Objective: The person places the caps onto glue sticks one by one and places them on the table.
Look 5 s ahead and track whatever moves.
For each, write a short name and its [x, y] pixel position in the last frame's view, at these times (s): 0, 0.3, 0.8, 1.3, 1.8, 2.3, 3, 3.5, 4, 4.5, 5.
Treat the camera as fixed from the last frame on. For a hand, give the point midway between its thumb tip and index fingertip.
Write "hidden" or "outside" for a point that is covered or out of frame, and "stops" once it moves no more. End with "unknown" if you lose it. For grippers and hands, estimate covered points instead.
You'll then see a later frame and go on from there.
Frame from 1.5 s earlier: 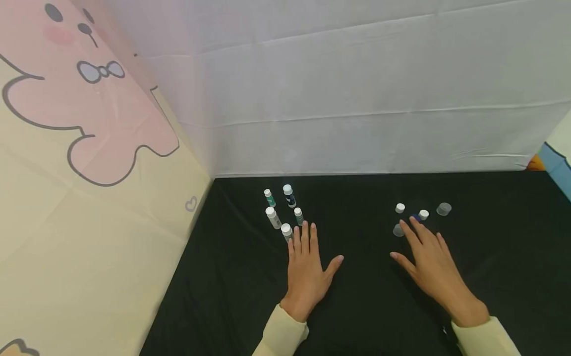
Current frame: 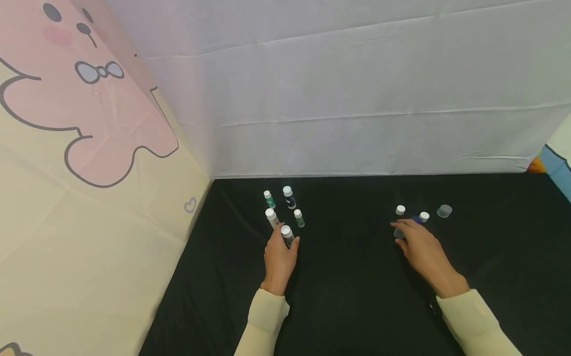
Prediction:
white glue stick: [288, 237] [288, 238] [295, 239] [304, 240] [314, 243] [324, 245] [332, 246] [335, 249] [338, 251] [343, 254] [346, 256]
clear plastic cap: [399, 233] [398, 236] [395, 234] [385, 233] [373, 234] [361, 238] [352, 244] [350, 248] [352, 250] [354, 253] [357, 257]
left hand: [289, 231] [291, 235] [299, 237] [308, 239] [317, 242] [325, 244] [332, 246] [335, 248] [339, 250] [344, 253] [345, 255]
right hand: [394, 232] [396, 235] [393, 233] [384, 232] [372, 234] [361, 238] [353, 245] [352, 248] [353, 249] [352, 254] [352, 257]

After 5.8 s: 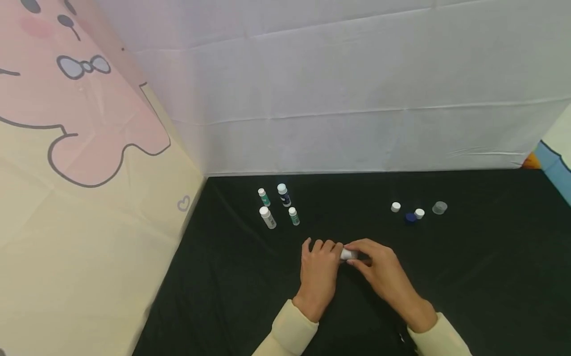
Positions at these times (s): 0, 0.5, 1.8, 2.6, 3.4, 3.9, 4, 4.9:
white glue stick: [344, 254] [325, 248] [311, 248] [311, 250] [307, 250] stops
clear plastic cap: [352, 254] [332, 247] [317, 248] stops
left hand: [339, 252] [324, 248] [308, 249] [308, 249] [306, 247] [293, 238] [290, 237] [267, 229]
right hand: [346, 255] [359, 244] [396, 226] [414, 221] [430, 214] [436, 212] [436, 212] [440, 208]

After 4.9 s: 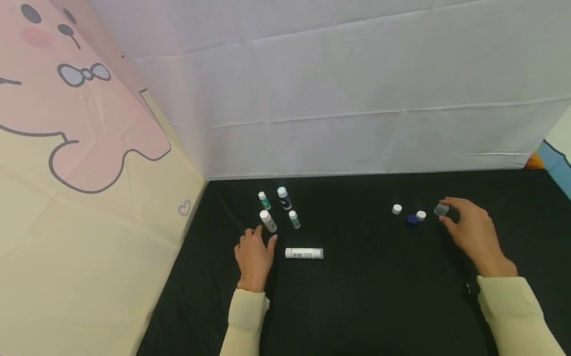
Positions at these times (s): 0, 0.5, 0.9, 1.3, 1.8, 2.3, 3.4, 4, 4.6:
white glue stick: [268, 221] [268, 221] [268, 221] [268, 221] [268, 221] [270, 223] [285, 226] [301, 231] [319, 235]
clear plastic cap: [442, 210] [441, 210] [442, 210] [442, 211] [442, 213] [447, 214] [427, 217] [405, 225] [390, 230]
left hand: [267, 232] [266, 225] [267, 223] [268, 222] [267, 223] [270, 222] [283, 227] [301, 231] [318, 236]
right hand: [442, 210] [440, 208] [440, 210] [439, 210] [441, 212] [443, 214] [424, 217] [403, 226] [388, 231]

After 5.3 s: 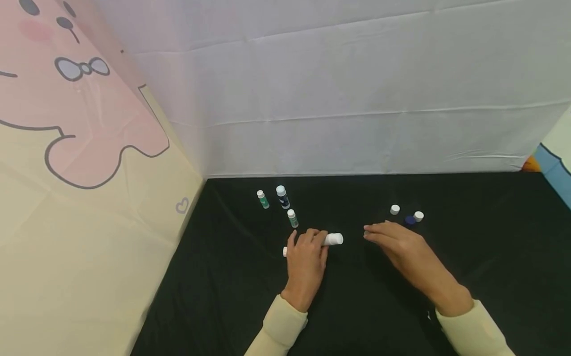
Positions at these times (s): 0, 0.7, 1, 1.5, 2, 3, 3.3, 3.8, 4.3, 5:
white glue stick: [327, 240] [337, 245] [340, 246] [344, 248] [346, 251] [348, 255] [347, 254] [340, 256] [326, 260] [311, 266]
clear plastic cap: [368, 234] [356, 246] [356, 247] [356, 248] [356, 251] [355, 257] [353, 256] [352, 257] [336, 260] [321, 265]
left hand: [327, 240] [335, 244] [339, 244] [344, 246] [346, 248] [347, 254] [346, 254] [338, 254] [323, 259] [308, 266]
right hand: [370, 240] [360, 250] [359, 251] [359, 251] [358, 252] [355, 257] [353, 256] [351, 258] [359, 257] [373, 248]

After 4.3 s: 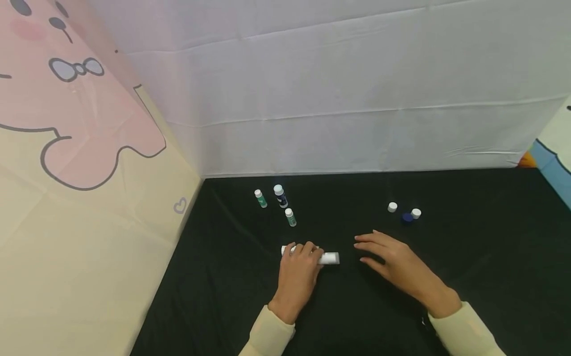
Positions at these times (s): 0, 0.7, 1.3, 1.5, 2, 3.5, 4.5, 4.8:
white glue stick: [324, 258] [309, 265] [303, 267] [301, 266] [299, 267] [293, 268] stops
clear plastic cap: [334, 258] [319, 263] [311, 265] stops
left hand: [321, 258] [306, 264] [298, 267] [298, 267] [294, 267] [287, 218] [291, 216] [291, 216]
right hand: [356, 255] [370, 246] [384, 238] [387, 236] [390, 235] [392, 211] stops

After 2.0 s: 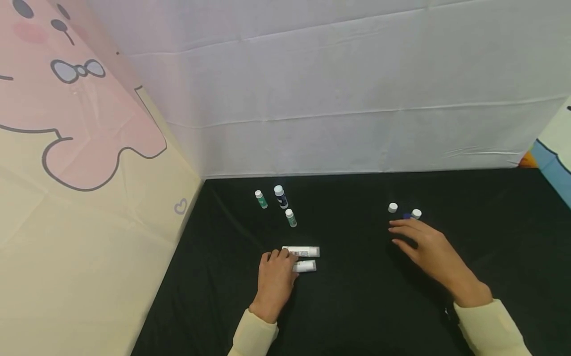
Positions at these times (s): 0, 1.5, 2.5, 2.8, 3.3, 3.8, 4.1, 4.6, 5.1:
green glue stick: [291, 218] [291, 218] [291, 219] [292, 219] [292, 220] [301, 226] [307, 230] [314, 234] [320, 236]
small white cap: [393, 208] [393, 208] [392, 210] [393, 212] [381, 215] [371, 221] [363, 224] [359, 227] [350, 233]
left hand: [295, 267] [287, 219] [291, 216] [292, 217] [295, 218] [304, 224] [311, 229] [318, 233] [323, 235]
right hand: [390, 235] [393, 212] [389, 213] [389, 213] [379, 214] [369, 221] [363, 226] [359, 230] [351, 236]

